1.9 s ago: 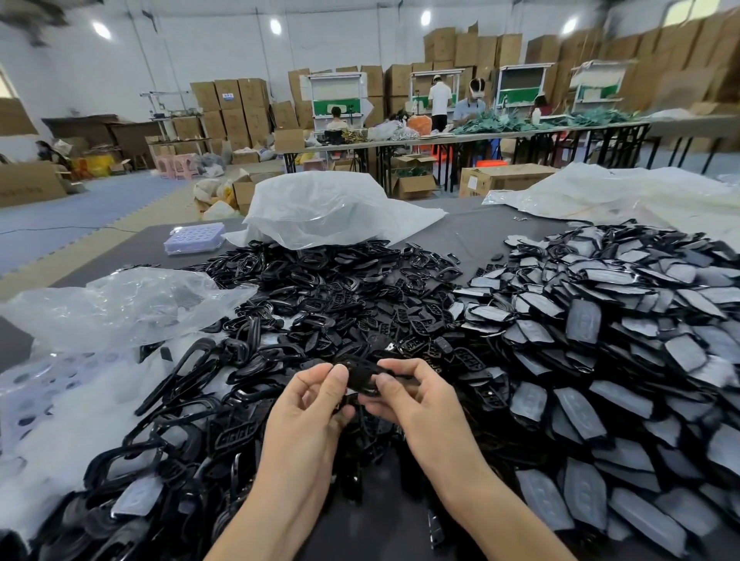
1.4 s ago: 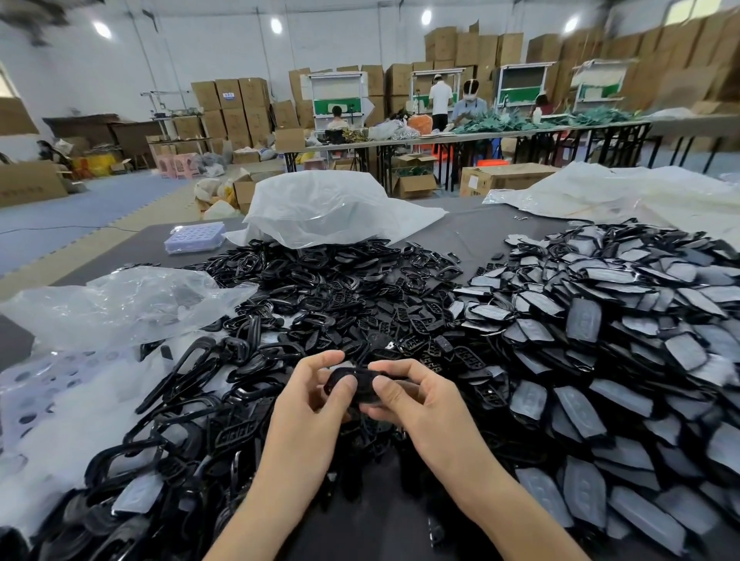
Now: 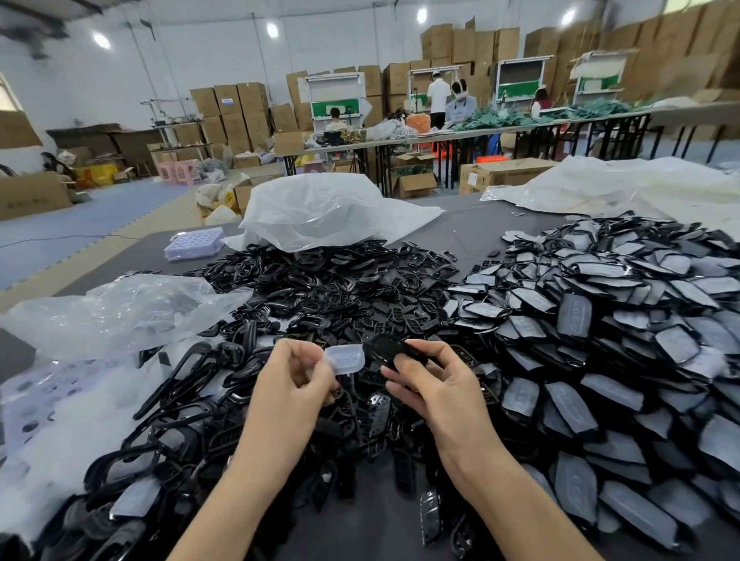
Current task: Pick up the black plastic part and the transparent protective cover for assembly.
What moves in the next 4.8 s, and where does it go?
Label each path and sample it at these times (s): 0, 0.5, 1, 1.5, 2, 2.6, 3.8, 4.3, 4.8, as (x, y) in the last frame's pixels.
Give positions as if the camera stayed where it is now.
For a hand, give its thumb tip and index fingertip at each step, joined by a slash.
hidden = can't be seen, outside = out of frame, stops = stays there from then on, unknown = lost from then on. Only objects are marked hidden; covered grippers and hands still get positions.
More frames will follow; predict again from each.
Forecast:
black plastic key fob shell: (392, 352) (401, 352) (381, 374) (353, 378) (369, 381) (380, 382) (373, 380) (382, 383) (384, 373)
translucent protective cover: (345, 359) (345, 381) (367, 387) (352, 378) (365, 381) (375, 382) (371, 380) (380, 383) (379, 371)
left hand: (324, 358)/(322, 356) (355, 379)/(369, 378) (353, 379)/(354, 375) (340, 371)/(342, 372) (347, 379)/(356, 376) (342, 385)/(363, 380) (354, 384)/(365, 386) (361, 386)/(373, 380) (371, 409)/(391, 383)
right hand: (395, 360)/(400, 347) (399, 358)/(406, 346) (365, 379)/(373, 368) (373, 371)/(361, 368) (369, 384)/(363, 366) (378, 374)/(369, 367) (377, 370)/(368, 367) (370, 378)/(366, 372) (386, 366)/(383, 369)

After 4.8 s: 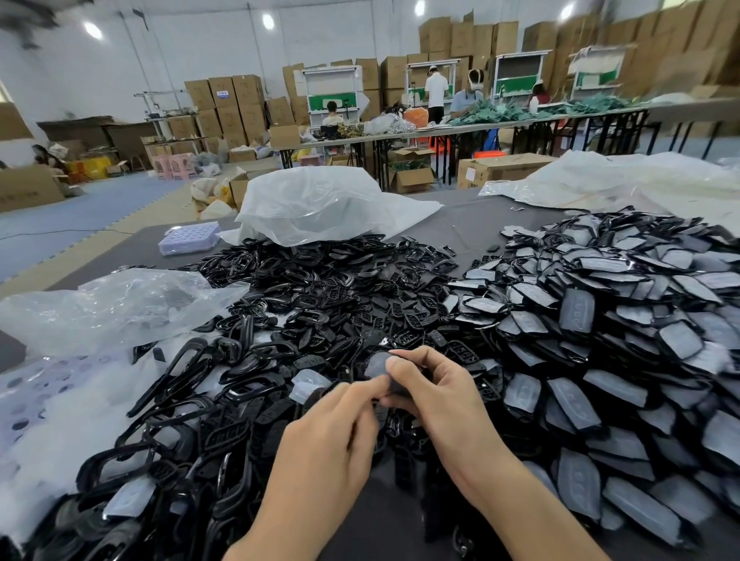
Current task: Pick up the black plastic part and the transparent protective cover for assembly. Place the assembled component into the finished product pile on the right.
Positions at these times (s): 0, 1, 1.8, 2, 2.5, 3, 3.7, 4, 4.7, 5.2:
black plastic key fob shell: (385, 369) (539, 247) hidden hidden hidden hidden hidden hidden hidden hidden
translucent protective cover: (380, 367) (539, 244) hidden hidden hidden hidden hidden hidden hidden hidden
heap of black plastic parts: (338, 295) (338, 295) (338, 295) (338, 295) (338, 295) (338, 295) (305, 300) (297, 295) (306, 324) (303, 335)
left hand: (372, 405)/(393, 379) (376, 410)/(354, 368) (342, 385)/(336, 379) (350, 379)/(357, 408) (315, 378)/(329, 344) (248, 350)/(254, 334) (265, 254)/(276, 274) (223, 234)/(219, 253) (292, 273)/(281, 296) (264, 278)/(248, 310)
right hand: (387, 362)/(384, 365) (531, 260)/(574, 231) (372, 388)/(366, 369) (365, 380)/(358, 355) (359, 403)/(347, 378) (367, 398)/(347, 374) (324, 268)/(315, 251) (334, 245)/(346, 242) (324, 286)/(323, 303) (354, 294)/(334, 296)

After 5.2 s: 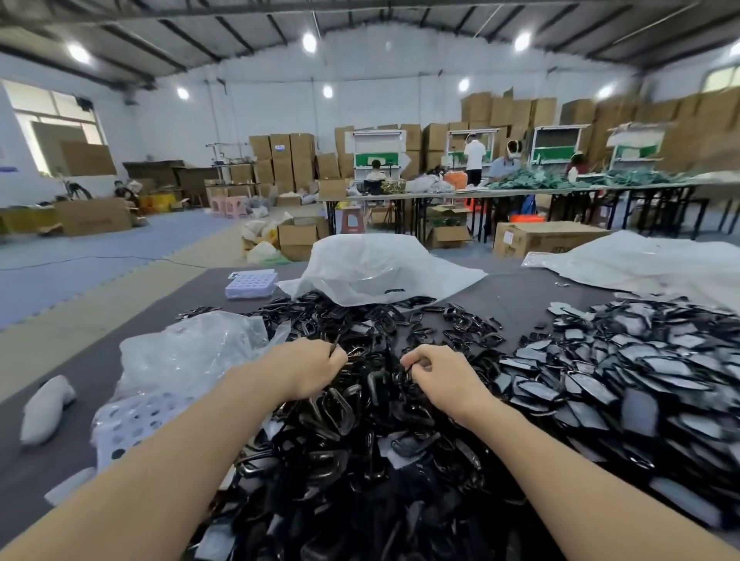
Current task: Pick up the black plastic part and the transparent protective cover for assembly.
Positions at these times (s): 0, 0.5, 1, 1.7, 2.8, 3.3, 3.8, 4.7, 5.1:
black plastic key fob shell: hidden (470, 442) (472, 457) (450, 465) (444, 458) (443, 472) (438, 481) (447, 480) (450, 471)
small black button insert: hidden (413, 444) (420, 451) (433, 468) (441, 457) (446, 472) (435, 481) hidden hidden
heap of black plastic parts: (364, 399) (379, 375) stops
left hand: (341, 345)/(322, 372) (419, 455)/(423, 439) (414, 463)/(416, 450) (434, 474)/(452, 464) (438, 476)/(447, 467) (433, 472)/(430, 453) (411, 479)/(425, 469) (291, 497)/(285, 477) (294, 459)/(295, 446)
right hand: (417, 367)/(399, 366) (464, 445)/(472, 418) (454, 472)/(457, 431) (447, 470)/(449, 443) (463, 450)/(446, 444) (462, 450)/(433, 448) (433, 477)/(432, 464) (435, 477)/(437, 468) (442, 467)/(443, 457)

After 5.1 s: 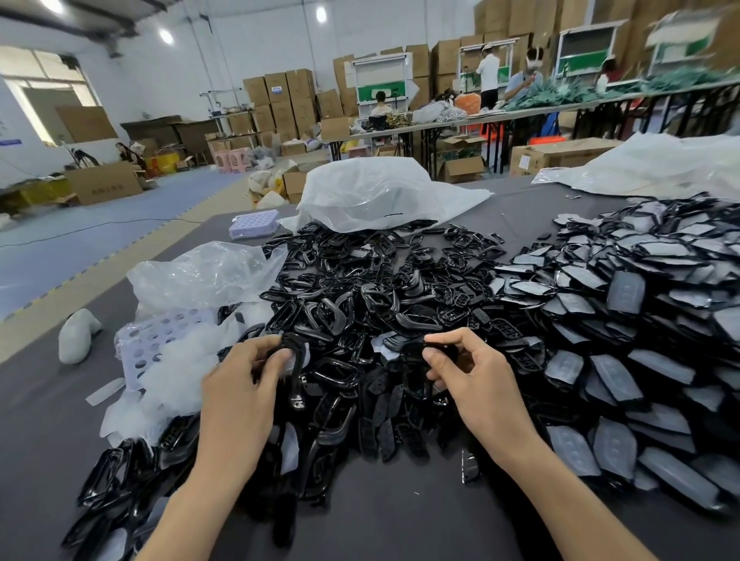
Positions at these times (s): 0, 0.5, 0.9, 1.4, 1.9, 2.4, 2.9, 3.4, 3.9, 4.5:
black plastic key fob shell: (431, 353) (450, 347) (449, 348) (441, 331) (447, 334) (440, 328) (421, 339) (431, 343) (437, 340) (447, 354)
translucent protective cover: hidden (342, 382) (346, 389) (407, 333) (428, 352) (434, 350) (419, 339) (428, 342) (434, 340) (444, 354)
left hand: (287, 351)/(285, 339) (314, 351)/(332, 324) (344, 401)/(343, 380) (416, 327)/(421, 313) (420, 343)/(421, 333) (423, 344)/(424, 340) (410, 333)/(407, 322) (415, 347)/(420, 339) (419, 345)/(424, 338) (428, 350)/(444, 339)
right hand: (424, 351)/(424, 340) (437, 342)/(436, 333) (435, 343)/(435, 334) (448, 335)/(445, 324) (450, 337)/(452, 331) (443, 337)/(444, 331) (439, 327)/(420, 331) (438, 334)/(429, 327) (445, 333)/(431, 328) (434, 345)/(435, 340)

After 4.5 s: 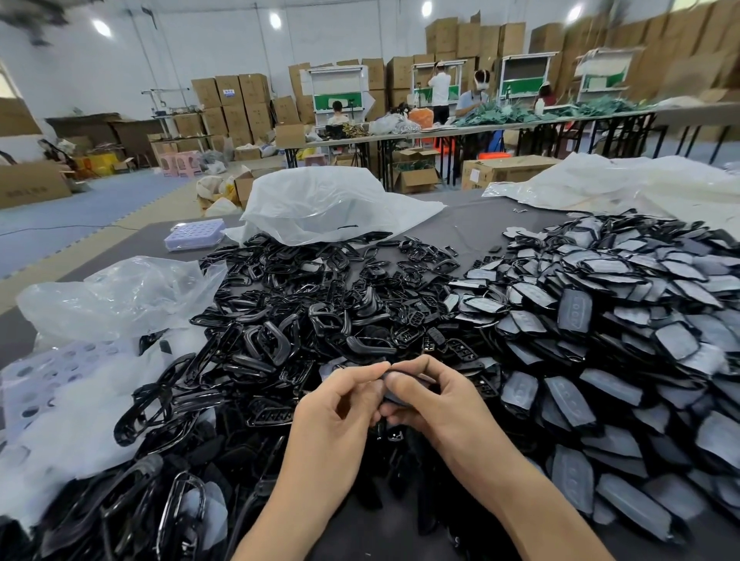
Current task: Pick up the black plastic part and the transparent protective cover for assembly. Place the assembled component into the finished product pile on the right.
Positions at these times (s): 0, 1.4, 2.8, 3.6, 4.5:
black plastic key fob shell: (399, 387) (384, 385) hidden hidden hidden
black plastic key fob shell: hidden hidden (395, 345) (452, 340) (446, 351)
left hand: (379, 383)/(395, 371) (360, 375)/(366, 379) (373, 345)/(369, 328) (343, 361)/(339, 326) (334, 345)/(340, 352)
right hand: (384, 378)/(385, 372) (382, 375)/(375, 369) (414, 364)/(402, 334) (454, 325)/(458, 311) (445, 328)/(421, 321)

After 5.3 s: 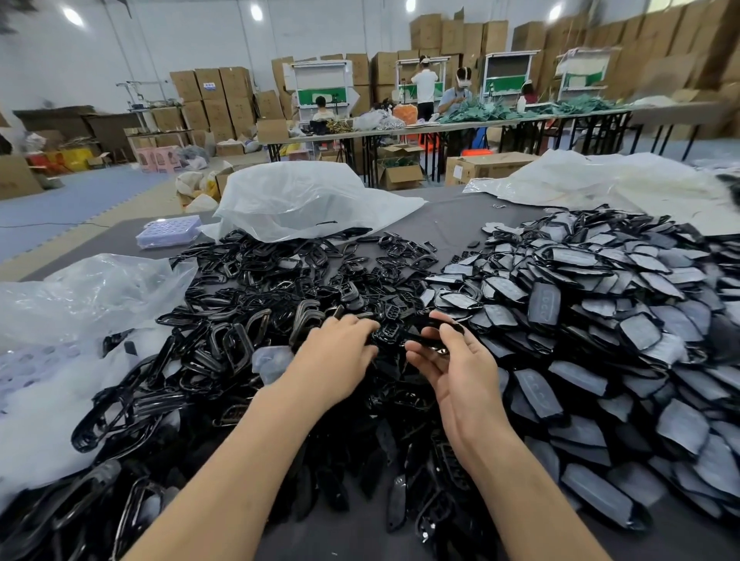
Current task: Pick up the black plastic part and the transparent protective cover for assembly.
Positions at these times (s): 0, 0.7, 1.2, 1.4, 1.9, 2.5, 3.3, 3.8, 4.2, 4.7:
black plastic key fob shell: (425, 332) (407, 333) (389, 334) (393, 330) (366, 347) (371, 367) (393, 342) (367, 346) (372, 344) (379, 337)
translucent protective cover: (272, 363) (272, 363) (272, 363) (272, 363) (272, 363) (272, 363) (284, 348) (344, 355) (325, 337) (353, 349)
small black button insert: hidden (361, 328) (358, 359) (353, 336) (361, 346) (368, 367) (388, 341) (364, 345) (369, 343) (376, 336)
left hand: (375, 341)/(377, 319) (346, 334)/(379, 349) (376, 373)/(376, 352) (354, 349)/(356, 345) (348, 344)/(345, 342) (355, 364)/(364, 346) (269, 339)/(273, 337) (330, 339)/(340, 342) (307, 331)/(315, 338) (362, 353)/(369, 355)
right hand: (441, 325)/(425, 314) (416, 327)/(401, 315) (405, 330)/(389, 317) (411, 330)/(397, 315) (379, 343)/(355, 351) (368, 359)/(355, 359) (393, 339)/(390, 330) (372, 345)/(361, 334) (375, 340)/(365, 331) (384, 335)/(374, 326)

